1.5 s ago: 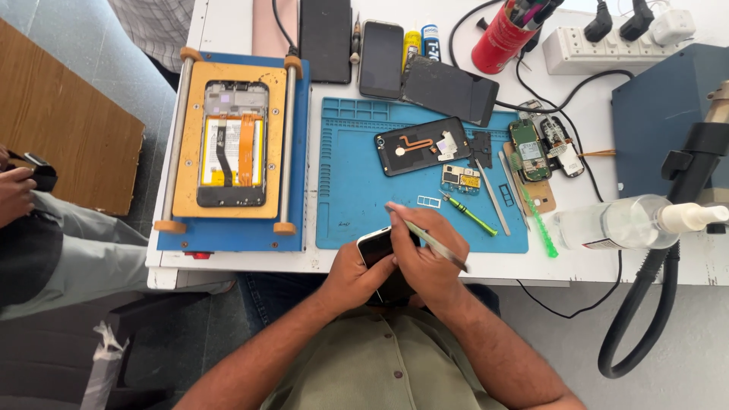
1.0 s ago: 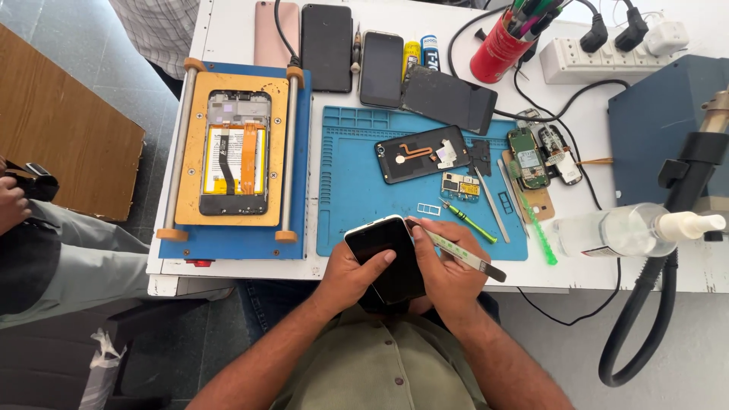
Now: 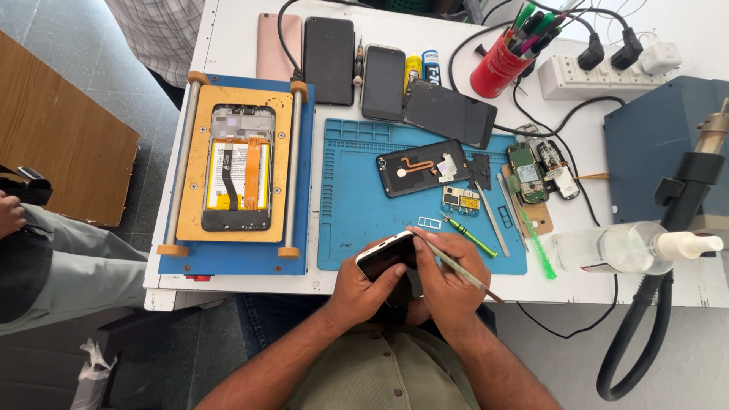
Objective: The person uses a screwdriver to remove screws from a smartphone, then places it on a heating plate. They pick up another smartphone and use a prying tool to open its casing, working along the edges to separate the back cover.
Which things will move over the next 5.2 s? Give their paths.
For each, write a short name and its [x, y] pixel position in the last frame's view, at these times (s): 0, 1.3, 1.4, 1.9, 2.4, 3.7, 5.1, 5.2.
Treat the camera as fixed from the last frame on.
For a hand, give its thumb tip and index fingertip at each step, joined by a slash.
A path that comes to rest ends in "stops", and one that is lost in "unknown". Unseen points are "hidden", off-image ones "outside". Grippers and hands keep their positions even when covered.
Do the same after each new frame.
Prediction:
white smartphone with black screen: [390, 264] [393, 268] [392, 270] [384, 262] [389, 262] [397, 275] [404, 300] [402, 297]
flat metal prying tool: [460, 269] [463, 254] [465, 252] [442, 282] [452, 248] [473, 235] [512, 290] [513, 298]
left hand: [402, 268]/[404, 240] [399, 271]/[401, 249] [397, 270]/[399, 247] [396, 266]/[400, 248] [401, 267]/[403, 252] [403, 272]/[402, 247] [409, 311]/[415, 282] [409, 307]/[413, 277]
right hand: [419, 243]/[427, 236] [416, 245]/[424, 243] [416, 242]/[425, 243] [407, 240]/[417, 246] [408, 229]/[413, 228] [431, 236]/[430, 229] [456, 290]/[460, 284] [453, 284]/[463, 284]

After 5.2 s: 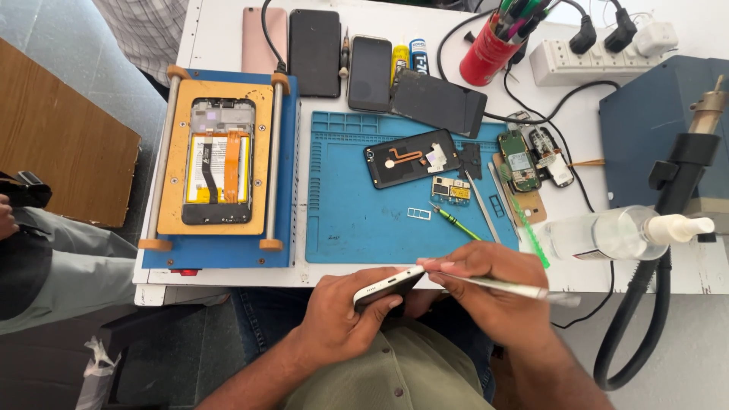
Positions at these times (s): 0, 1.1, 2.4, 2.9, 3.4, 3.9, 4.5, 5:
white smartphone with black screen: [390, 288] [376, 275] [373, 265] [407, 302] [407, 304] [409, 322] [410, 335] [416, 338]
flat metal prying tool: [501, 287] [505, 262] [498, 289] [522, 346] [518, 344] [493, 352] [483, 315] [491, 325]
left hand: [397, 298]/[401, 268] [359, 247]/[370, 224] [384, 254]/[378, 232] [411, 315]/[417, 284] [412, 317]/[416, 286] [424, 322]/[417, 285] [429, 334]/[429, 301] [423, 341]/[430, 320]
right hand: [441, 274]/[451, 273] [458, 265]/[459, 259] [451, 286]/[449, 275] [451, 316]/[464, 307] [451, 317]/[458, 303] [436, 306]/[449, 302] [438, 300]/[437, 291] [442, 305]/[443, 295]

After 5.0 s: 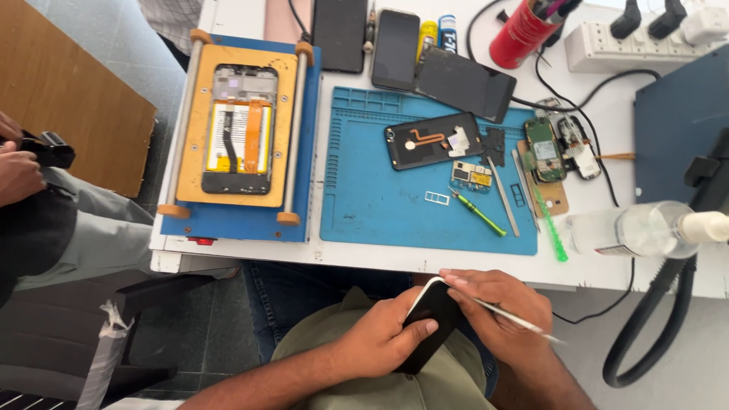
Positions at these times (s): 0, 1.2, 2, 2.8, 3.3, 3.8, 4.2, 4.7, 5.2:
white smartphone with black screen: [426, 322] [429, 341] [435, 344] [430, 320] [439, 273] [433, 262] [434, 222] [435, 224] [428, 226]
flat metal prying tool: [505, 314] [496, 365] [508, 379] [503, 299] [537, 302] [541, 279] [514, 248] [503, 253] [499, 261]
left hand: [433, 325]/[440, 306] [430, 348]/[434, 313] [433, 360]/[436, 324] [418, 343]/[436, 298] [420, 295]/[442, 244] [408, 287]/[435, 232] [394, 239]/[436, 207] [415, 235]/[420, 221] [417, 234]/[416, 223]
right hand: [455, 291]/[457, 281] [444, 314]/[457, 317] [451, 324]/[463, 321] [468, 286]/[467, 274] [485, 255]/[498, 251] [479, 245]/[483, 242] [473, 223]/[479, 217] [471, 238]/[479, 223] [473, 237]/[479, 234]

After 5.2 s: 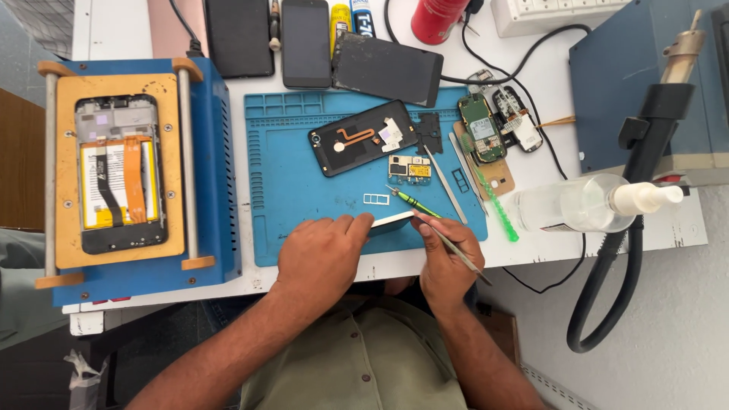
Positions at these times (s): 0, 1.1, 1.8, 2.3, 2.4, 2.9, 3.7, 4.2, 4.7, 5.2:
white smartphone with black screen: [377, 225] [379, 226] [380, 226] [381, 228] [381, 228] [382, 224] [365, 233] [364, 232] [368, 232] [372, 226]
flat metal prying tool: [454, 249] [454, 258] [444, 263] [460, 236] [462, 228] [472, 257] [455, 255] [434, 267] [426, 269] [414, 279]
left hand: [365, 237]/[363, 226] [352, 242]/[364, 219] [351, 245]/[362, 223] [355, 249]/[364, 225] [355, 248]/[363, 228] [356, 241]/[367, 223] [350, 245]/[346, 232] [355, 243]/[352, 229] stops
right hand: [425, 229]/[431, 225] [419, 224]/[422, 226] [413, 229]/[418, 227] [417, 224]/[421, 220] [419, 217]/[422, 215] [416, 246]/[422, 235] [410, 232]/[420, 230] [397, 235]/[408, 239] [390, 231]/[399, 235] [374, 249]/[383, 249]

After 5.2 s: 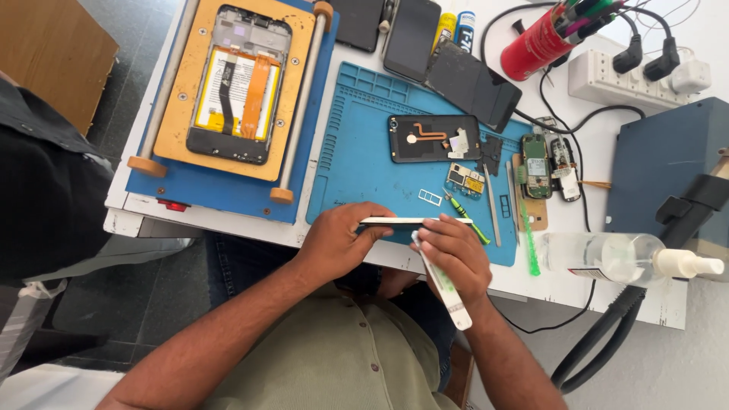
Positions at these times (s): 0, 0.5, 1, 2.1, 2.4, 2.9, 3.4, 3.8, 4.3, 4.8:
white smartphone with black screen: [412, 222] [412, 225] [413, 222] [415, 214] [417, 216] [418, 216] [420, 214] [419, 215] [400, 219] [398, 216]
flat metal prying tool: [442, 281] [441, 275] [419, 271] [437, 275] [430, 260] [428, 263] [408, 259] [424, 263] [432, 264] [431, 263]
right hand: [409, 243]/[421, 245] [403, 239]/[416, 240] [394, 235]/[403, 234] [397, 242]/[407, 241] [394, 229]/[400, 225] [396, 229]/[401, 226] [380, 229]/[384, 225] [395, 228]/[398, 226] [396, 231]/[397, 229] [396, 224]/[396, 225]

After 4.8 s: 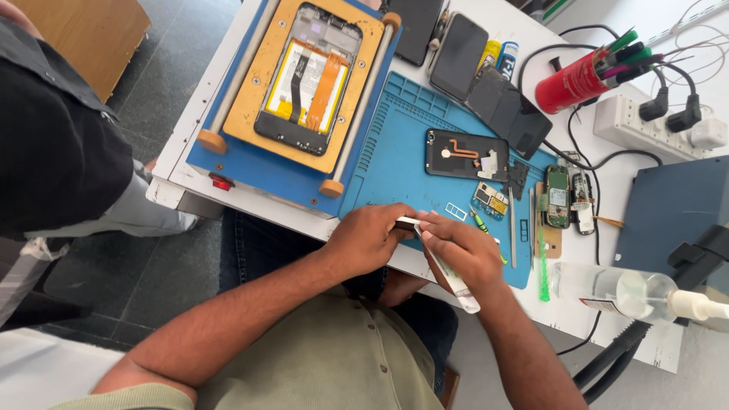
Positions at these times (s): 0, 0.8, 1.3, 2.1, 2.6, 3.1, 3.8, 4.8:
white smartphone with black screen: [421, 225] [447, 228] [442, 227] [437, 220] [427, 214] [427, 207] [428, 212] [415, 201]
flat metal prying tool: [451, 274] [423, 273] [499, 287] [499, 286] [497, 268] [494, 253] [502, 247] [476, 245]
left hand: [406, 233]/[413, 219] [403, 231]/[407, 220] [441, 237]/[447, 219] [437, 230]/[444, 214] [429, 226]/[430, 209] [431, 218]/[442, 199] [434, 218]/[444, 200] [423, 212]/[428, 188]
right hand: [420, 232]/[422, 233] [407, 237]/[412, 229] [475, 240]/[493, 249] [474, 237]/[486, 246] [468, 227]/[480, 235] [464, 216]/[475, 223] [470, 217]/[481, 223] [441, 211]/[460, 210]

